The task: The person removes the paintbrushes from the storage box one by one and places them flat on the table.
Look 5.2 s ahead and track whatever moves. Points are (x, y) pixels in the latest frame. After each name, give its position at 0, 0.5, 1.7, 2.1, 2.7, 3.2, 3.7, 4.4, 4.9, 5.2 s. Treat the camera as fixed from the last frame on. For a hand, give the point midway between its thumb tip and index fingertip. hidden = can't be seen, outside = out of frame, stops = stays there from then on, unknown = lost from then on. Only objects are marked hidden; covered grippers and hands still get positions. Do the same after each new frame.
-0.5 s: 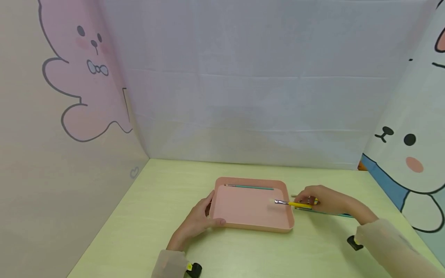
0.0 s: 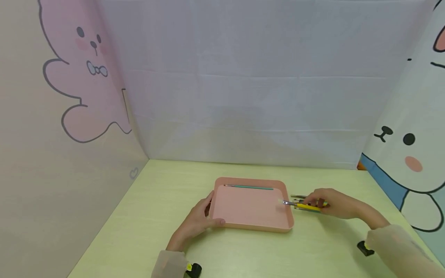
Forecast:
yellow flat paintbrush: (311, 208) (319, 209) (328, 215) stops
right hand: (308, 209) (317, 211) (327, 216) (329, 215) (322, 208) (298, 193) (269, 185) (249, 187) (247, 190) (250, 196)

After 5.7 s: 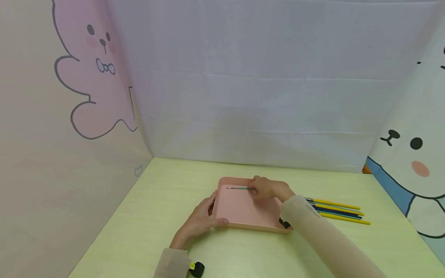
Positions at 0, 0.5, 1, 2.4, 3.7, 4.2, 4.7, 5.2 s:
thin teal paintbrush: (251, 188) (250, 192) (251, 195) (264, 192) (309, 201) (321, 208) (328, 214) (326, 218)
right hand: (251, 195) (251, 197) (253, 196) (270, 191) (316, 206) (328, 211) (331, 216) (332, 219)

